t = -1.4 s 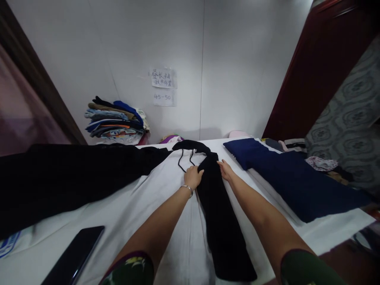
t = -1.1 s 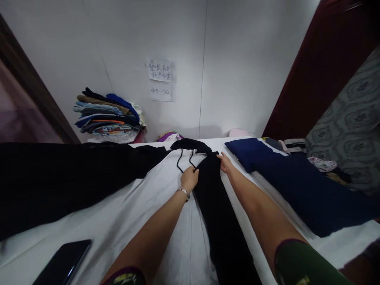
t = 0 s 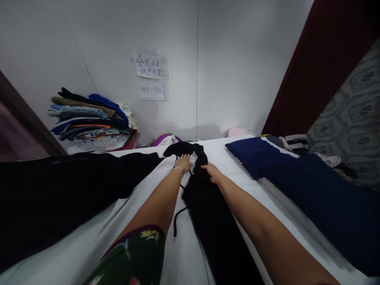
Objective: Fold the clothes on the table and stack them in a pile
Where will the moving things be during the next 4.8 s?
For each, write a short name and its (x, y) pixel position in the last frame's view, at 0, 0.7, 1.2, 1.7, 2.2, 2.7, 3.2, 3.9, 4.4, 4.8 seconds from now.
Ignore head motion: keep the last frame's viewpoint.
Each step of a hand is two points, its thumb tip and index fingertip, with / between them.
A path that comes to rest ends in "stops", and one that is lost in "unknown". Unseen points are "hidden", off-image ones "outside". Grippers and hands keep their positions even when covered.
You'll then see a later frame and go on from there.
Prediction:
light gray hoodie with black sleeves and hood: (187, 212) (188, 215) (188, 214) (186, 221) (183, 226) (185, 226) (186, 231) (185, 234) (180, 247) (180, 247)
left hand: (191, 161)/(190, 154) (199, 158)/(198, 161) unknown
right hand: (200, 167)/(200, 163) (197, 167)/(194, 163) (209, 180)/(207, 171) (209, 177)/(209, 171) (193, 175)/(193, 163) (193, 180)/(195, 171) outside/(227, 255) outside outside outside

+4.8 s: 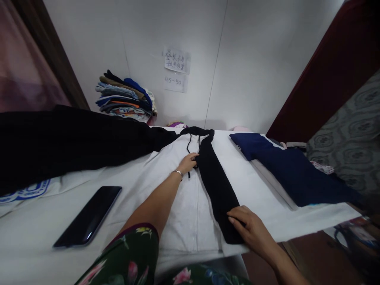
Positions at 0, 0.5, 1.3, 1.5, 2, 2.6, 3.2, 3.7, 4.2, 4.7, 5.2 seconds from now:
light gray hoodie with black sleeves and hood: (191, 180) (189, 184) (184, 183) (183, 180) (184, 179) (184, 179) (184, 182) (184, 183) (186, 182) stops
left hand: (196, 162)/(200, 154) (192, 161)/(196, 159) (149, 140)/(143, 136) (139, 130)/(136, 128) (150, 136)/(147, 139) (164, 134)/(165, 134) (161, 172)/(165, 163) (139, 184)/(140, 172) (141, 185)/(142, 174) (143, 186)/(143, 176) (143, 186)/(144, 177)
right hand: (230, 219)/(223, 216) (216, 196)/(212, 181) (207, 203)/(204, 187) (208, 204)/(205, 188) (207, 205)/(204, 188) (207, 203)/(205, 187) (211, 176)/(210, 168) (208, 140)/(207, 144) (229, 144)/(226, 144) (224, 156)/(228, 149) (221, 160)/(220, 154)

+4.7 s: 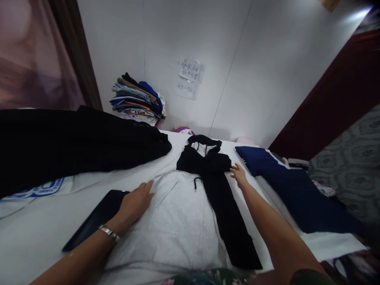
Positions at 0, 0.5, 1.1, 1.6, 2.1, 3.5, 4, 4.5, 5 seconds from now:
light gray hoodie with black sleeves and hood: (191, 193) (193, 192) (192, 193) (191, 195) (192, 196) (193, 199) (187, 202) (184, 203) (184, 205)
left hand: (151, 193)/(152, 182) (151, 192)/(152, 183) (150, 193)/(152, 183) (150, 193)/(152, 183) (151, 194)/(153, 184) (145, 203)/(141, 204) (121, 219)/(133, 219) (139, 225)/(145, 222) (155, 234)/(149, 228)
right hand: (230, 169)/(235, 163) (227, 172)/(225, 166) (237, 159)/(236, 158) (238, 193)/(234, 192) (224, 185)/(227, 186) (239, 176)/(239, 176) (177, 176)/(173, 168) (177, 162)/(175, 159) (175, 160)/(172, 158)

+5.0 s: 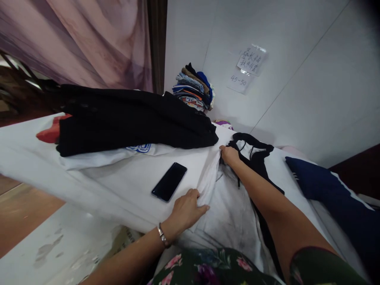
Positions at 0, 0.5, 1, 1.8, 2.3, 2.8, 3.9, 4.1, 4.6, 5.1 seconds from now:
light gray hoodie with black sleeves and hood: (229, 194) (226, 191) (227, 187) (253, 194) (259, 193) (253, 189) (238, 187) (243, 187) (247, 189) (245, 187)
left hand: (206, 207)/(200, 200) (185, 193)/(180, 197) (182, 196)/(183, 199) (245, 219)/(247, 221) (254, 217)/(254, 216) (236, 223)/(237, 222) unknown
right hand: (224, 151)/(220, 148) (219, 155)/(217, 145) (242, 166)/(245, 156) (311, 137)/(306, 136) (308, 140)/(302, 140) (259, 154)/(257, 150) (248, 151)/(251, 149) (262, 151)/(260, 150) (263, 156)/(264, 151) (277, 169)/(277, 169)

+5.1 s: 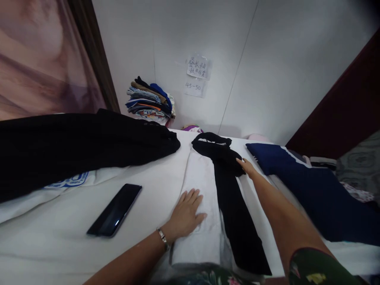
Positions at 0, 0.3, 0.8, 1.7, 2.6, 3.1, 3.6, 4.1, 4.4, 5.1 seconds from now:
light gray hoodie with black sleeves and hood: (211, 186) (210, 186) (209, 187) (209, 190) (208, 187) (208, 182) (213, 183) (211, 187) (212, 187) (203, 195)
left hand: (205, 215)/(203, 197) (205, 214)/(203, 196) (193, 194)/(197, 188) (193, 190)/(201, 192) (200, 198)/(196, 184) (200, 200)/(195, 183) unknown
right hand: (237, 159)/(239, 159) (237, 162)/(236, 163) (210, 213)/(208, 207) (211, 212)/(207, 210) (217, 185)/(214, 173) (192, 145)/(195, 145) (204, 149)/(205, 149) (234, 166)/(236, 166) (242, 197)/(240, 200) (205, 234)/(200, 216)

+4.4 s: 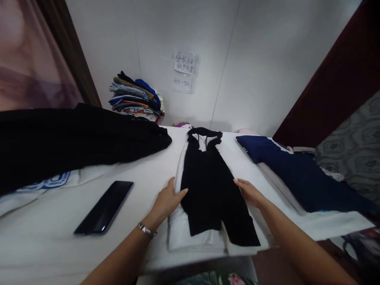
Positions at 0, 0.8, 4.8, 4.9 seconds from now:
light gray hoodie with black sleeves and hood: (205, 177) (196, 185) (195, 187) (199, 185)
left hand: (187, 190)/(176, 178) (166, 206)/(162, 180) (169, 160)/(169, 155) (179, 166)/(178, 160)
right hand: (234, 184)/(233, 188) (200, 219)/(195, 204) unknown

